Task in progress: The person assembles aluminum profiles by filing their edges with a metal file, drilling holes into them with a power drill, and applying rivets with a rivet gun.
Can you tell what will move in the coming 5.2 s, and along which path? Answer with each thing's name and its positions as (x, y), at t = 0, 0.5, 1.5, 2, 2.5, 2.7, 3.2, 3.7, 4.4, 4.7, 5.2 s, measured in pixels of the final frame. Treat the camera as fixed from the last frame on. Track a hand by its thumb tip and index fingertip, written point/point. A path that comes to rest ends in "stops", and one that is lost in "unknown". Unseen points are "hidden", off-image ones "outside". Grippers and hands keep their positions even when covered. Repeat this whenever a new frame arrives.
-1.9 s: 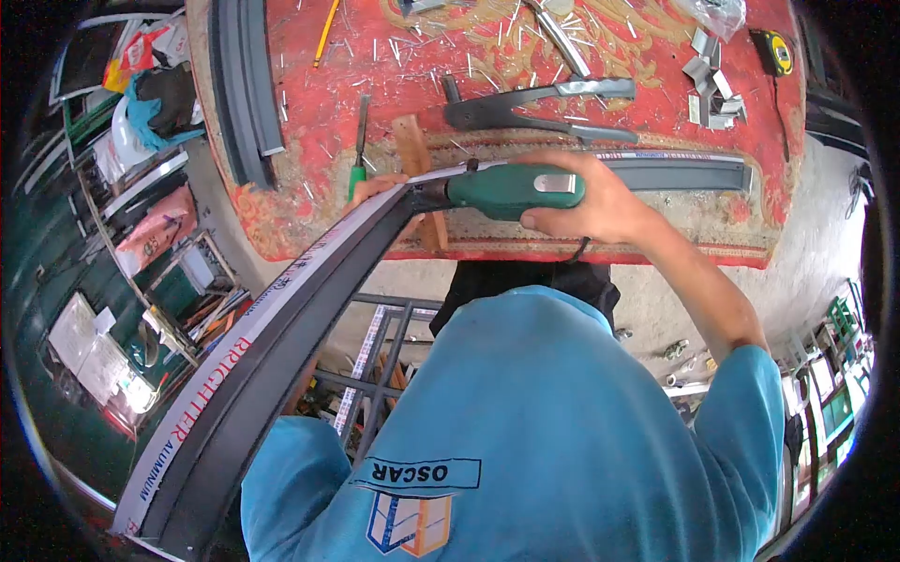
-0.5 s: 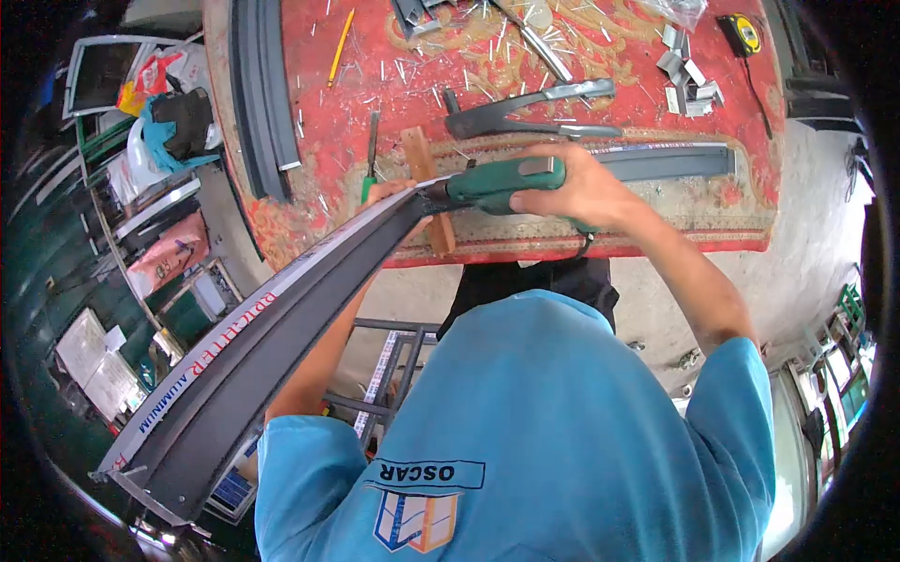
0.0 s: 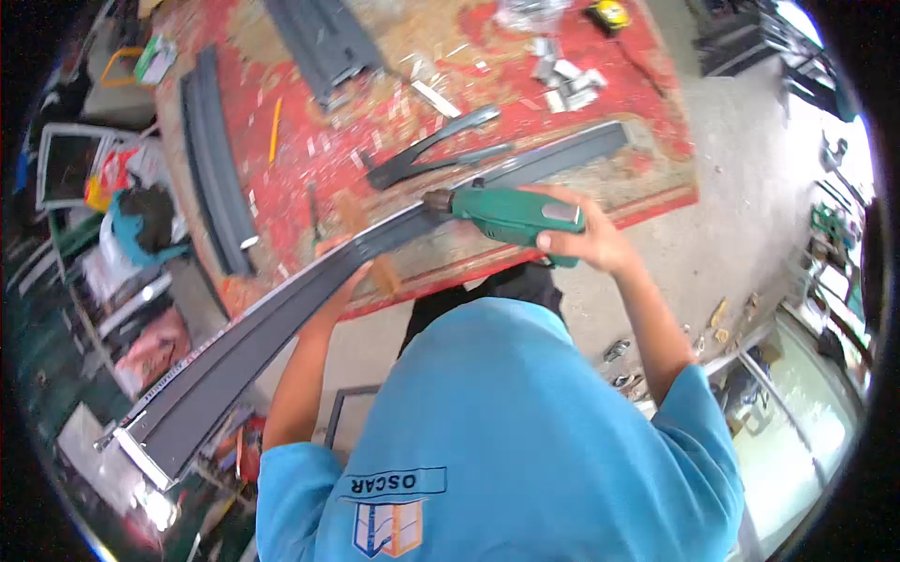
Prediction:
green power drill: (509, 215) (631, 192) stops
black hand rivet gun: (429, 152) (429, 152) (418, 157) (402, 180) (409, 187) (407, 187) (406, 186) (410, 169) (428, 204) (427, 204) (420, 229)
L-shaped gray aluminum frame: (363, 246) (361, 248) (349, 252) stops
small silver rivet: hidden hidden hidden hidden hidden hidden hidden (329, 220) (322, 200) stops
left hand: (368, 264)/(349, 242) (369, 265)/(348, 242) (365, 271)/(354, 250) (322, 289)/(317, 257) (314, 149)/(314, 138) (319, 133)/(322, 125) (324, 129)/(320, 122) (323, 223)/(333, 214) (307, 192)/(320, 193) stops
right hand: (538, 248)/(524, 197) (600, 204)/(651, 193) (439, 170)/(418, 140) (414, 215)/(411, 176) (419, 211)/(428, 183) (417, 210)/(428, 184) (419, 212)/(425, 183) (413, 203)/(418, 177) (456, 254)/(452, 225) (446, 257)/(455, 230) (447, 283)/(438, 256)

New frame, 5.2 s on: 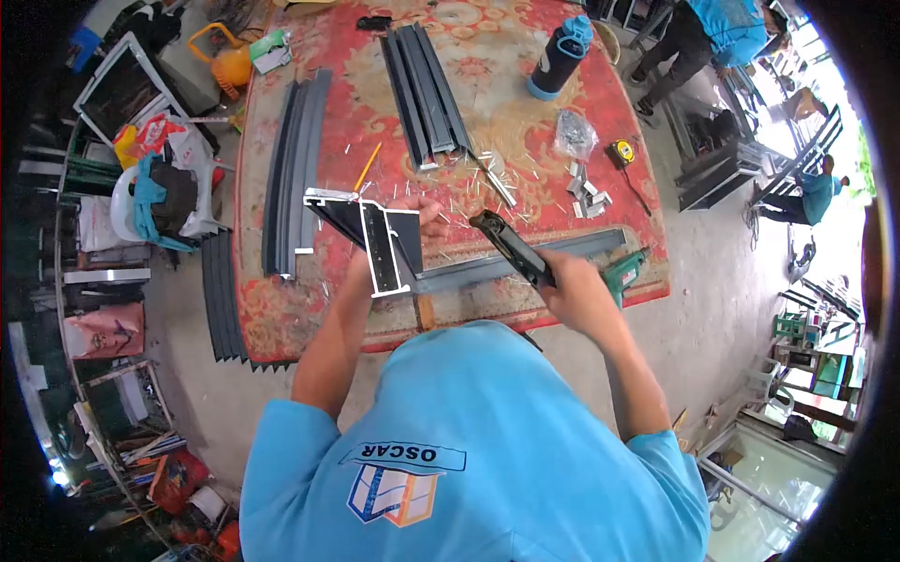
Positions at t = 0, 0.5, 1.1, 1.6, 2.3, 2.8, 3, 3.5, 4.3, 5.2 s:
black hand rivet gun: (516, 250) (519, 256) (498, 247) (493, 250) (489, 260) (477, 303) (471, 306) (462, 307) (454, 313) (453, 309)
L-shaped gray aluminum frame: (418, 282) (418, 282) (418, 282) (418, 282) (419, 285) (403, 287) (393, 295) (385, 307) (399, 304) (398, 311)
small silver rivet: (443, 216) (452, 213) (441, 193) (440, 196) hidden hidden hidden hidden hidden hidden
left hand: (437, 204)/(437, 212) (437, 196)/(442, 200) (425, 174)/(435, 181) (422, 182)/(433, 185) (425, 201)/(444, 195) (426, 300)/(418, 271) (422, 297)/(415, 270) (421, 298)/(411, 273) (429, 293)/(411, 268) (415, 298)/(401, 270)
right hand: (536, 282)/(533, 264) (549, 286)/(547, 267) (507, 287)/(495, 262) (503, 297)/(490, 274) (479, 289)/(478, 252) (474, 306)/(478, 311) (469, 304)/(472, 307) (461, 307)/(464, 308) (454, 319)/(460, 312) (455, 319)/(452, 318)

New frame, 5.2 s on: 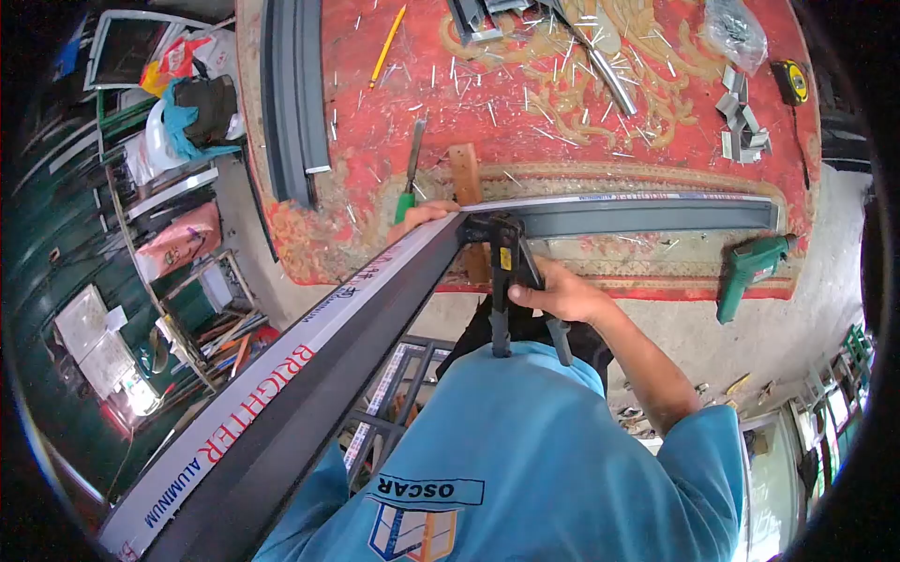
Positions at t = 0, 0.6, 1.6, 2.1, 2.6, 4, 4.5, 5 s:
black hand rivet gun: (512, 271) (508, 265) (513, 275) (511, 275) (513, 276) (575, 267) (545, 135) (565, 155)
L-shaped gray aluminum frame: (456, 228) (453, 227) (450, 226) (449, 224) (450, 227) (461, 221) (471, 211) (463, 201)
left hand: (458, 249)/(437, 210) (460, 255)/(444, 209) (467, 244)/(439, 213) (475, 247)/(439, 210) (461, 247)/(432, 206) (469, 247)/(447, 215) (475, 256)/(465, 220) (472, 245)/(464, 213)
right hand: (509, 294)/(510, 280) (477, 278)/(493, 289) (517, 298)/(502, 294) (491, 300)/(502, 305) (498, 300)/(496, 305) (552, 302)/(569, 289) (555, 155)/(550, 121) (648, 290)/(660, 258)

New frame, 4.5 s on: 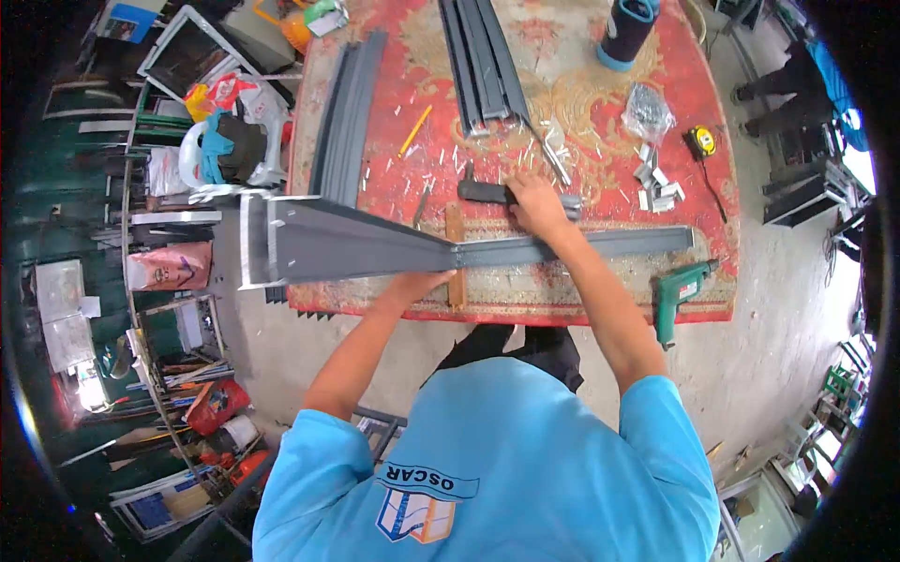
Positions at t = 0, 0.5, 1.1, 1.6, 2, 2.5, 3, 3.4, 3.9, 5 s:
L-shaped gray aluminum frame: (454, 256) (451, 254) (450, 261) (515, 349) outside (672, 505) (672, 331) (677, 275) (702, 256) (696, 258)
left hand: (456, 275)/(452, 249) (454, 272)/(450, 249) (455, 279)/(442, 247) (523, 391)/(519, 301) (526, 302)/(544, 229) (464, 307)/(505, 266) (463, 298)/(472, 241) (537, 265)/(538, 228) (578, 250)/(585, 214) (575, 257)/(573, 226)
right hand: (515, 209)/(512, 185) (583, 295)/(589, 271) (566, 306)/(573, 278) (566, 353)/(599, 306) unknown

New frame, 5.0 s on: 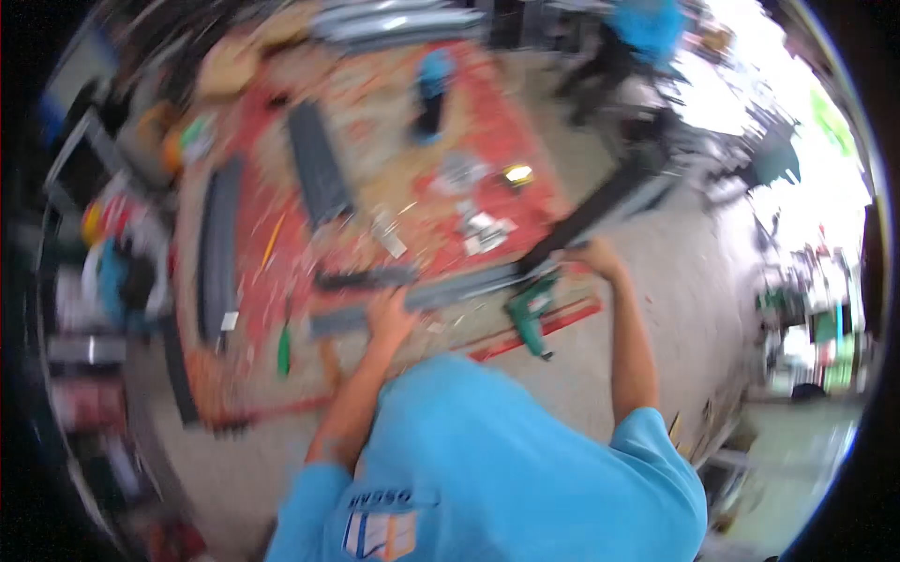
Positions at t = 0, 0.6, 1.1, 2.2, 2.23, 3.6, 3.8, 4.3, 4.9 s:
L-shaped gray aluminum frame: (522, 270) (539, 275) (544, 279) (546, 282) (546, 283) (533, 272) (529, 271) stops
left hand: (420, 311)/(410, 285) (420, 309)/(412, 282) (435, 313)/(428, 288) unknown
right hand: (557, 258)/(559, 246) (548, 267)/(552, 246) (547, 264)/(550, 239) (552, 261)/(555, 243) (552, 261)/(555, 243) (532, 273)/(542, 261) (528, 274)/(536, 263) (776, 260)/(774, 243) unknown

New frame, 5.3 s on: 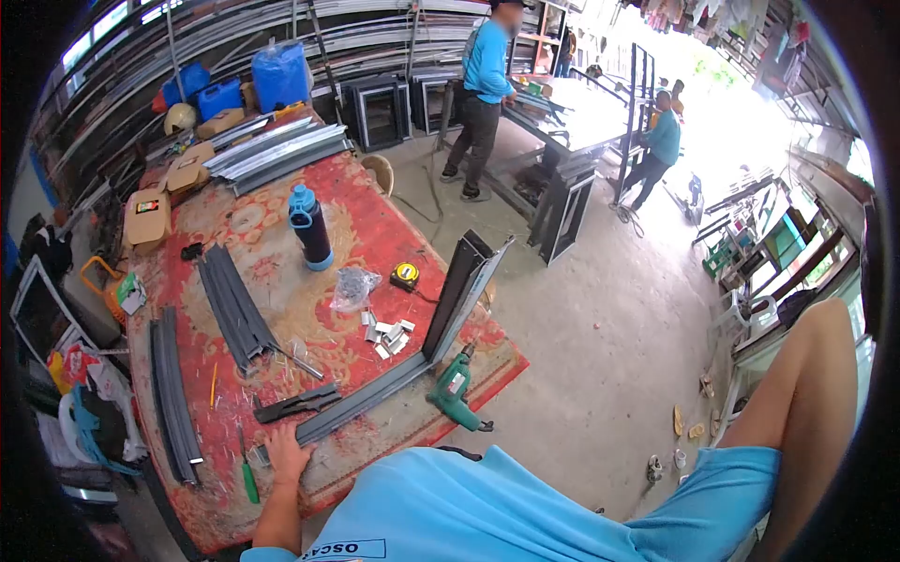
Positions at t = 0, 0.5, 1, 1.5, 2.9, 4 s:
L-shaped gray aluminum frame: (429, 358) (429, 358) (429, 358) (418, 362) (409, 359) (417, 356)
short gray aluminum profile: (218, 318) (218, 318) (218, 318) (218, 318) (218, 318) (213, 337)
left hand: (315, 447)/(295, 424) (314, 446)/(295, 426) (316, 446)/(296, 426) (311, 443)/(293, 421) (298, 433)/(280, 411) (229, 371)/(223, 365)
right hand: (767, 433)/(771, 420) (720, 413)/(721, 398) (680, 386)/(678, 371) (509, 354)/(501, 343) (327, 432)/(316, 407) (330, 428)/(313, 404)

